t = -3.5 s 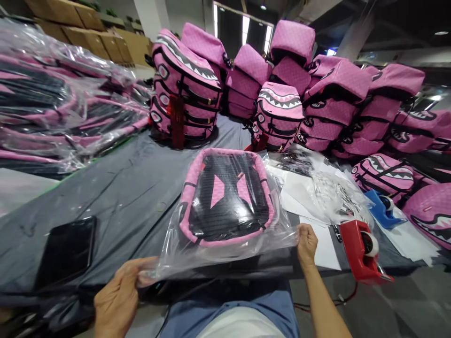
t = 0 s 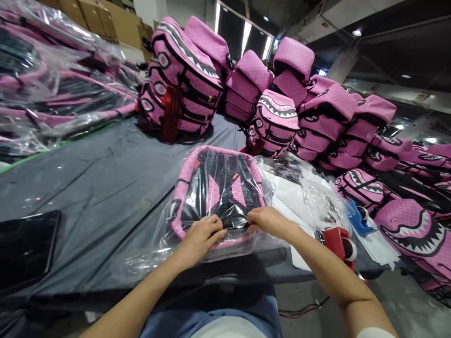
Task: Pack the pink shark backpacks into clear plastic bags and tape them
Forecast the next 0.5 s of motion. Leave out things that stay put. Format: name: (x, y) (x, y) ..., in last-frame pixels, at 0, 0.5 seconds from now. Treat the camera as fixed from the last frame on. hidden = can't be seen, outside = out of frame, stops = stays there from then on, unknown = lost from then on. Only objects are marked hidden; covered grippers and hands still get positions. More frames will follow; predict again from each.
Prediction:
strip of clear tape: (245, 223) (239, 233)

